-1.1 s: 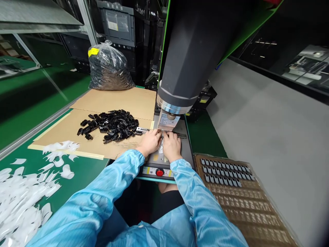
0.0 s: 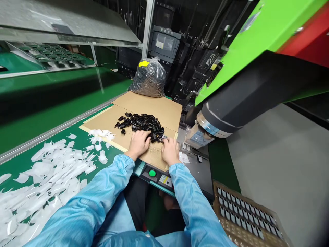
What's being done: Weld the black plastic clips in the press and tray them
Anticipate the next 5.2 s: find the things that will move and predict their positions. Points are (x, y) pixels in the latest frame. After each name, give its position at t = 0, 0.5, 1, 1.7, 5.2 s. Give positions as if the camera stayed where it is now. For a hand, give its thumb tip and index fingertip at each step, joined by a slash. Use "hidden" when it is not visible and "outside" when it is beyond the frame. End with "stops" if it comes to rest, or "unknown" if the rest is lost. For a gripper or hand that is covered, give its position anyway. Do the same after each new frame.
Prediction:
black plastic clip: hidden (161, 142) (166, 149) (169, 153) hidden
left hand: (151, 137)/(151, 133) (155, 149)/(159, 149) (156, 154)/(161, 153) (158, 153)/(159, 152) (163, 165)/(165, 158)
right hand: (164, 146)/(162, 141) (164, 145)/(161, 141) (163, 150)/(166, 147) (172, 157)/(169, 153) unknown

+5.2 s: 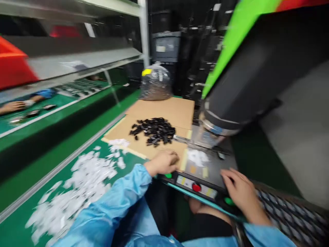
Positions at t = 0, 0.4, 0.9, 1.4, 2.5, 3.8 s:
black plastic clip: hidden (202, 148) (203, 153) (198, 185) (197, 190) (198, 192)
black plastic clip: hidden (208, 150) (210, 156) (204, 188) (207, 193) (204, 194)
left hand: (180, 168)/(181, 161) (202, 151)/(201, 142) (206, 158)/(204, 153) (201, 193)/(197, 183) (197, 188)/(200, 185) (200, 194)/(200, 190)

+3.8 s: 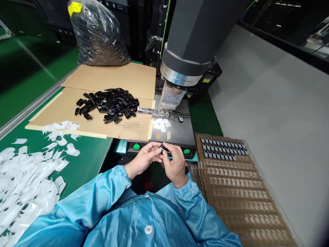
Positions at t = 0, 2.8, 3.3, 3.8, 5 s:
black plastic clip: (165, 148) (245, 160) (242, 159) stops
right hand: (166, 152)/(163, 144) (242, 161)/(244, 160) (240, 163)/(242, 159) (235, 153)/(236, 151) (171, 125)/(168, 125)

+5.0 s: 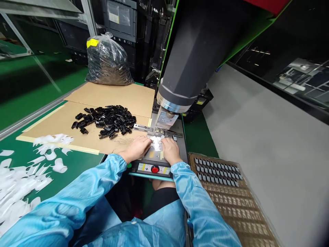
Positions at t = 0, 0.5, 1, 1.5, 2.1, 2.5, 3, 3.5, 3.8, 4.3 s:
black plastic clip: hidden hidden hidden hidden hidden hidden (120, 134) (137, 133) (146, 132) (160, 131)
black plastic clip: hidden hidden hidden hidden hidden hidden (144, 134) (162, 132) (161, 132) (165, 133)
small white film piece: hidden (156, 142) (158, 143) (158, 131) hidden hidden hidden hidden hidden hidden
small white film piece: hidden (162, 145) (168, 144) (162, 132) hidden hidden hidden hidden hidden hidden
left hand: (150, 145)/(150, 145) (156, 153)/(156, 149) (156, 146)/(156, 147) (158, 134)/(158, 134) (150, 141)/(151, 133) (115, 138)/(113, 136) (119, 139)/(119, 137) (158, 133)/(157, 131) (159, 136)/(159, 131) (129, 165)/(138, 146)
right hand: (164, 144)/(161, 143) (166, 148)/(162, 141) (172, 145)/(167, 142) (164, 138)/(160, 130) (164, 139)/(161, 131) (131, 133)/(132, 129) (144, 135)/(142, 132) (163, 135)/(162, 130) (163, 137)/(162, 130) (183, 171)/(179, 155)

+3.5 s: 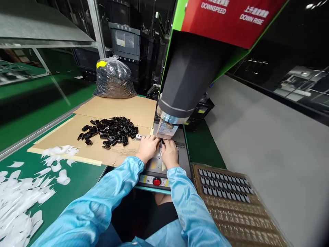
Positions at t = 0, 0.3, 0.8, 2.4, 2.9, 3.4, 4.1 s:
black plastic clip: (138, 144) (147, 143) (160, 141) (158, 141) (156, 154) (153, 172) (149, 173)
black plastic clip: (162, 142) (162, 142) (166, 143) (165, 143) (166, 144) (159, 172) (161, 175)
left hand: (159, 143)/(158, 142) (160, 146)/(160, 141) (129, 177)/(139, 157) (161, 144)/(162, 135) unknown
right hand: (164, 145)/(163, 140) (164, 147)/(163, 140) (185, 184)/(180, 167) (164, 143)/(168, 136) (165, 147)/(166, 142) (157, 177)/(159, 168) (163, 177)/(162, 168)

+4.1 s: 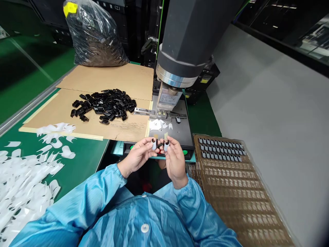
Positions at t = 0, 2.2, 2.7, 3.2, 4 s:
black plastic clip: (167, 145) (250, 162) stops
right hand: (168, 145)/(167, 138) (244, 163)/(248, 163) (248, 164)/(251, 162) (239, 146)/(240, 144) (176, 130)/(172, 129)

